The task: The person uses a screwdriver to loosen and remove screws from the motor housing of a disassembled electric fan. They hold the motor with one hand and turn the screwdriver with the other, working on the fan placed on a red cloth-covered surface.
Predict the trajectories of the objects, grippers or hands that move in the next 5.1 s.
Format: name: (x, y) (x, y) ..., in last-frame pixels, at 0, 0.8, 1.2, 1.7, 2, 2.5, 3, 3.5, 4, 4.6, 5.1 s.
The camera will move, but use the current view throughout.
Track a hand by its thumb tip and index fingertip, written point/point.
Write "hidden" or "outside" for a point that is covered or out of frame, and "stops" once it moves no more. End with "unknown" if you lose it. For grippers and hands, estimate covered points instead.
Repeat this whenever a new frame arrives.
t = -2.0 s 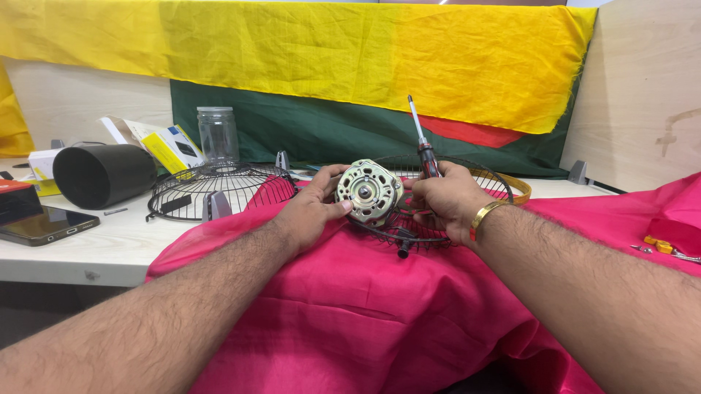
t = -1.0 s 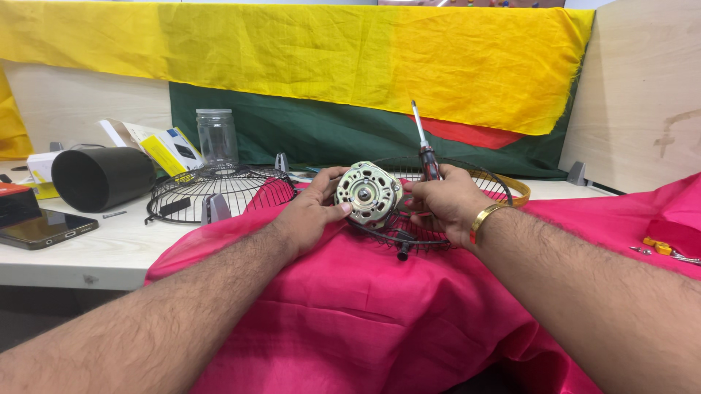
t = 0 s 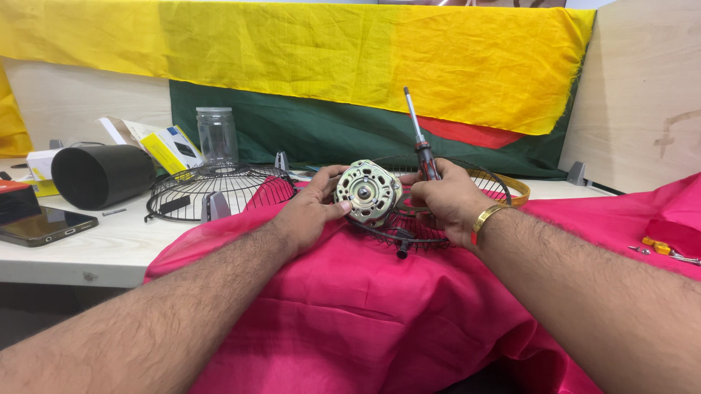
screwdriver with red and black handle: (422, 147) (425, 148) (420, 152) (420, 153) (413, 151) (416, 153) (408, 159) (403, 164) stops
right hand: (411, 193)/(408, 179) (414, 192)/(413, 179) (408, 192)/(409, 181) (407, 192)/(407, 182) (406, 196)/(405, 180) (410, 195)/(408, 185) (404, 200)/(403, 186) (407, 203)/(400, 189) (407, 207)/(395, 193) (404, 204)/(395, 191) (404, 205)/(396, 187)

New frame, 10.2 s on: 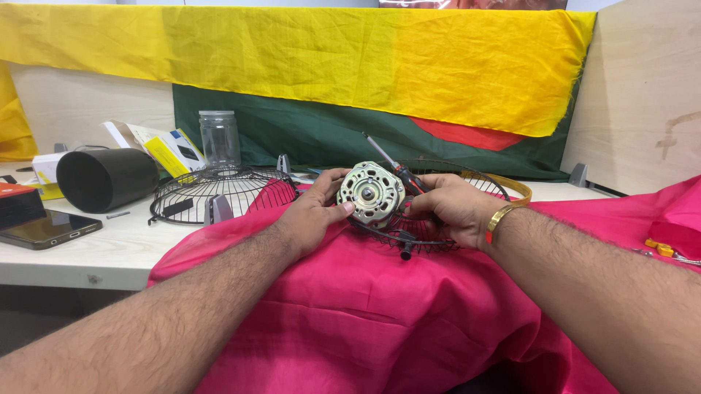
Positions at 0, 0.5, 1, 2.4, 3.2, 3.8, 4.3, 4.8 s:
right hand: (404, 209)/(394, 192) (404, 209)/(397, 193) (405, 212)/(394, 192) (407, 209)/(398, 194) (407, 210)/(397, 196) (406, 208)/(401, 203) (408, 206)/(401, 190) (412, 205)/(407, 200)

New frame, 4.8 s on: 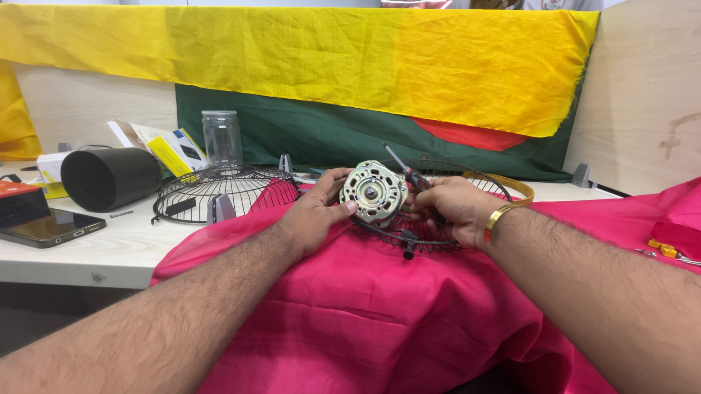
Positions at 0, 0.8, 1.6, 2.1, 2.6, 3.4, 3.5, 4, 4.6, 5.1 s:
screwdriver with red and black handle: (412, 175) (423, 167) (420, 165) (423, 166) (421, 166) (419, 169) (416, 170) (439, 169) (460, 165) (474, 160)
left hand: (355, 203)/(359, 174) (353, 204)/(357, 175) (352, 204)/(356, 175) (353, 203)/(357, 174) (352, 203)/(357, 175) (353, 204)/(357, 174) (353, 204)/(357, 175) (352, 205)/(357, 177) (349, 206)/(353, 178) (381, 217)/(353, 169)
right hand: (413, 204)/(408, 199) (410, 197)/(408, 188) (412, 201)/(411, 186) (414, 200)/(416, 185) (416, 199)/(417, 186) (413, 200)/(416, 189) (412, 202)/(412, 193) (425, 191)/(425, 191) (437, 185)/(437, 185) (449, 179)/(451, 178)

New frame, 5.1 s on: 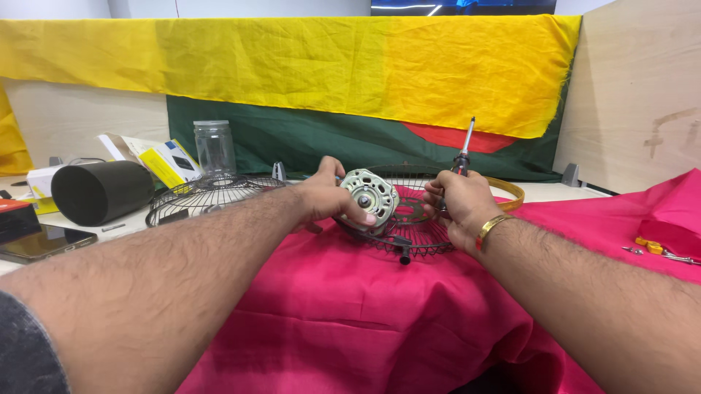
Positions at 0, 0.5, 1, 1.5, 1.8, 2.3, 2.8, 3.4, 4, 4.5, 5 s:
round metal fan motor: (367, 200) (328, 177) (329, 194) (334, 194) (330, 193) (331, 198) (348, 199) stops
screwdriver with red and black handle: (461, 162) (477, 133) (497, 190) (450, 187) (423, 185) (431, 186) (622, 183) (615, 192) (505, 177) (426, 218) (425, 220)
black wire fan guard with metal centre plate: (412, 211) (412, 211) (391, 187) (388, 188) (382, 181) (385, 186) (406, 218) stops
left hand: (370, 220)/(343, 173) (330, 186)/(294, 171) (331, 194)/(295, 182) (342, 201)/(296, 190) (341, 196)/(297, 192) (340, 200)/(302, 193) (354, 205)/(326, 185) (339, 208)/(338, 180) (341, 208)/(341, 179) (343, 210)/(335, 183) (345, 209)/(336, 182)
right hand: (437, 181)/(439, 180) (444, 166)/(457, 156) (467, 185)/(457, 185) (402, 216)/(409, 210) (386, 203)/(393, 202) (404, 215)/(406, 215) (573, 219)/(594, 212) (579, 224)/(595, 219) (512, 184)/(507, 190) (433, 224)/(452, 236) (430, 225)/(452, 241)

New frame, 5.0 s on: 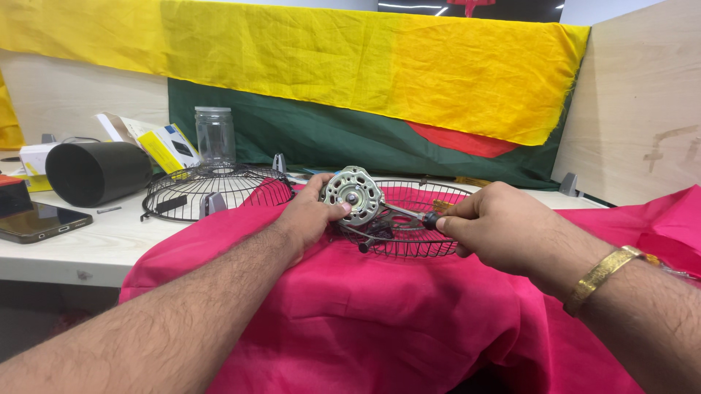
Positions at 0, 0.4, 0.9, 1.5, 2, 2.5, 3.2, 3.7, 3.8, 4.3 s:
screwdriver with red and black handle: (430, 220) (428, 221) (430, 218) (430, 219) (426, 212) (436, 219) (453, 214) (449, 207) (449, 204) (449, 197)
right hand: (435, 225)/(456, 242) (435, 225)/(463, 252) (435, 221)/(467, 254) (438, 222)/(470, 253) (440, 225)/(450, 199) (467, 223)/(480, 218) (477, 231)/(493, 202) (480, 201)/(496, 207) (485, 189)/(492, 202) (493, 192)/(501, 170)

